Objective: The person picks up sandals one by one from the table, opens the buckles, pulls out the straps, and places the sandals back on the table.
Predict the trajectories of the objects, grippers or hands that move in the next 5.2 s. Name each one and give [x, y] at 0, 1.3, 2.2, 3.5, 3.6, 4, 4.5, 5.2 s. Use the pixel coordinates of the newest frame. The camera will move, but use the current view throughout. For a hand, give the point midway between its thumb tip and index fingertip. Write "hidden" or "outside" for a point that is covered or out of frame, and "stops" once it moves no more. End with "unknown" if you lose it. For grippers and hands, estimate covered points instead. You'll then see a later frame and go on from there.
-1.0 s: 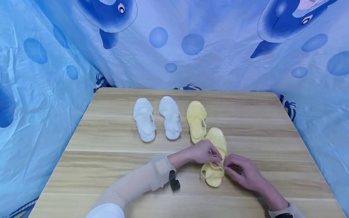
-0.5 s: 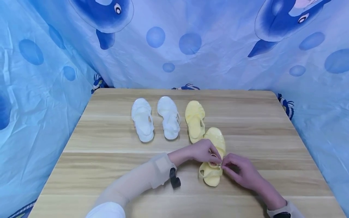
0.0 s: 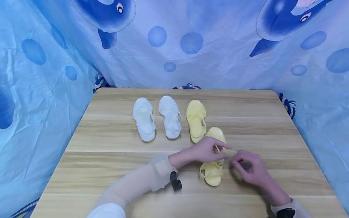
left hand: [227, 155] [211, 163] [213, 164] [214, 163] [213, 163] [216, 162] [213, 161] [214, 161]
right hand: [232, 164] [217, 166] stops

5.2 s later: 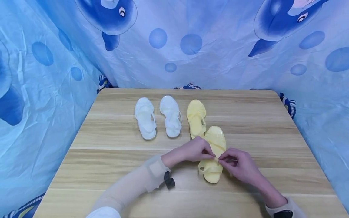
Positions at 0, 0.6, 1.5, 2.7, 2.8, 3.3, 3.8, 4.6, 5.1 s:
left hand: [213, 159] [213, 158] [214, 160] [212, 159] [212, 159] [213, 159] [213, 158] [215, 174] unknown
right hand: [217, 163] [218, 163] [217, 163] [217, 163] [217, 163] [217, 163] [217, 163] [215, 131] unknown

